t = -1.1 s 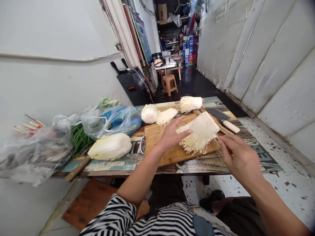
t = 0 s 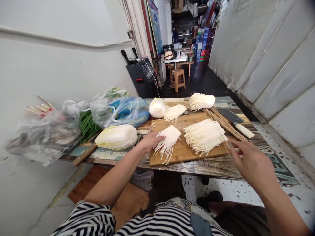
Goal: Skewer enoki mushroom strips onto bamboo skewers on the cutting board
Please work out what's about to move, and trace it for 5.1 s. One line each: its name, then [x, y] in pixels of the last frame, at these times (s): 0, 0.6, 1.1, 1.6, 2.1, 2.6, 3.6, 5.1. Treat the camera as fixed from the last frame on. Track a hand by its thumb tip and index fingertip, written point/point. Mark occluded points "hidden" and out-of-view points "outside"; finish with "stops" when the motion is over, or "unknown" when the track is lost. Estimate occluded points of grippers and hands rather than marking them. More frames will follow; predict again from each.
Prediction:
enoki mushroom skewer: [167, 141] [164, 147] [164, 147] hidden hidden hidden hidden hidden
enoki mushroom skewer: [204, 133] [207, 129] [166, 128] [164, 142] [165, 144] [165, 144] hidden hidden
enoki mushroom skewer: hidden hidden hidden [200, 130] [201, 127] [162, 126] [169, 142] [164, 148]
enoki mushroom skewer: hidden hidden hidden hidden hidden [203, 134] [205, 138] [201, 114]
left hand: [169, 137]/[166, 138] [173, 132]/[170, 121] [164, 128]/[165, 117] [158, 133]/[157, 129] [172, 133]/[169, 123] [160, 132]/[156, 115] [171, 138]/[168, 130] [197, 98]/[194, 98]
right hand: [226, 148]/[227, 144] [235, 143]/[233, 141] [194, 143]/[191, 143] [194, 149]/[191, 145] [226, 140]/[226, 143] [189, 142]/[185, 140] [235, 155]/[234, 158] [238, 112]/[229, 111]

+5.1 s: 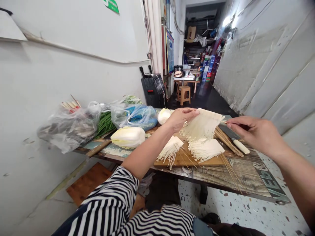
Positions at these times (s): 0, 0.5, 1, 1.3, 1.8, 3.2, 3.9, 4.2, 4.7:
enoki mushroom skewer: [203, 125] [203, 122] [206, 124] [208, 124] [212, 126] [214, 130] [212, 136] [213, 136] [217, 139]
left hand: [200, 112]/[198, 112] [201, 107]/[199, 109] [205, 109]/[202, 110] [204, 110]/[203, 108] [203, 115]/[205, 113] [206, 119]/[207, 119] [204, 122]/[204, 123] [204, 123]/[205, 124] [220, 123]/[220, 124]
right hand: [230, 125]/[224, 124] [230, 117]/[226, 116] [232, 121]/[226, 119] [233, 123]/[228, 121] [238, 126]/[232, 123] [239, 130]/[232, 129] [239, 133]/[232, 132] [239, 134]/[233, 134] [225, 124]/[223, 122]

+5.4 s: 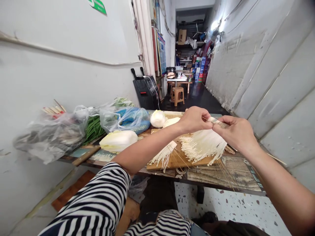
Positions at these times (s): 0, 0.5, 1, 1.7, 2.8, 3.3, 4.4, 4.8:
enoki mushroom skewer: [164, 151] [164, 151] [164, 151] [161, 147] [159, 145] [160, 144] [162, 144] [163, 141]
enoki mushroom skewer: [209, 140] [203, 144] [199, 146] stops
thin enoki mushroom strip: hidden [190, 123] [150, 138] [148, 135] [149, 131] [151, 131] [154, 131] hidden
left hand: [209, 124]/[209, 123] [193, 114]/[193, 115] [156, 132]/[156, 131] [151, 131]/[152, 130] [152, 127]/[153, 124] [153, 126]/[154, 124] [154, 129]/[157, 127] [156, 129]/[159, 127]

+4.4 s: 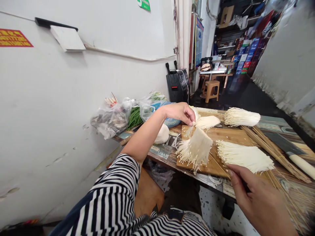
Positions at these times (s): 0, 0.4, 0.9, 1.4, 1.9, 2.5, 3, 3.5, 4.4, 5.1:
enoki mushroom skewer: [198, 146] [199, 143] [203, 140] [207, 136] [207, 149] [248, 155] [248, 155] [249, 155] [246, 158] [252, 129]
left hand: [192, 128]/[194, 126] [195, 128]/[198, 126] [198, 128]/[201, 124] [205, 126]/[205, 122] [213, 134]/[210, 132] [259, 143]/[263, 140] [261, 142]/[255, 141] [263, 142]/[258, 142] [236, 135]/[237, 133] [223, 124]/[222, 130]
right hand: [233, 174]/[229, 168] [236, 175]/[231, 167] [240, 173]/[235, 167] [244, 168]/[239, 162] [248, 178]/[237, 169] [290, 185]/[284, 181] [287, 183]/[282, 178] [286, 183]/[280, 177] [285, 177]/[280, 179] [300, 151]/[286, 153]

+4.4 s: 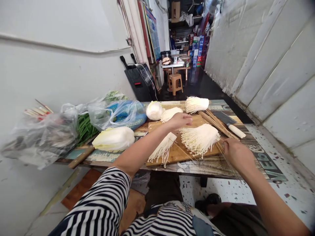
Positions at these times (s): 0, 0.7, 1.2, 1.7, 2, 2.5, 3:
enoki mushroom skewer: [163, 147] [163, 147] [163, 147] [163, 147] [164, 144] [171, 139] [197, 134]
enoki mushroom skewer: [202, 137] [195, 113] [203, 136] [200, 135] [200, 135] [200, 135] hidden
left hand: [192, 120]/[193, 118] [180, 113]/[181, 118] [183, 126]/[185, 126] [158, 135]/[157, 137] [157, 135]/[158, 136] [158, 124]/[163, 129] [179, 137]/[181, 131]
right hand: [226, 142]/[224, 145] [225, 122]/[219, 126] [228, 149]/[225, 151] [204, 155]/[205, 152] [183, 154]/[183, 153] [195, 157]/[193, 152] [219, 151]/[216, 152]

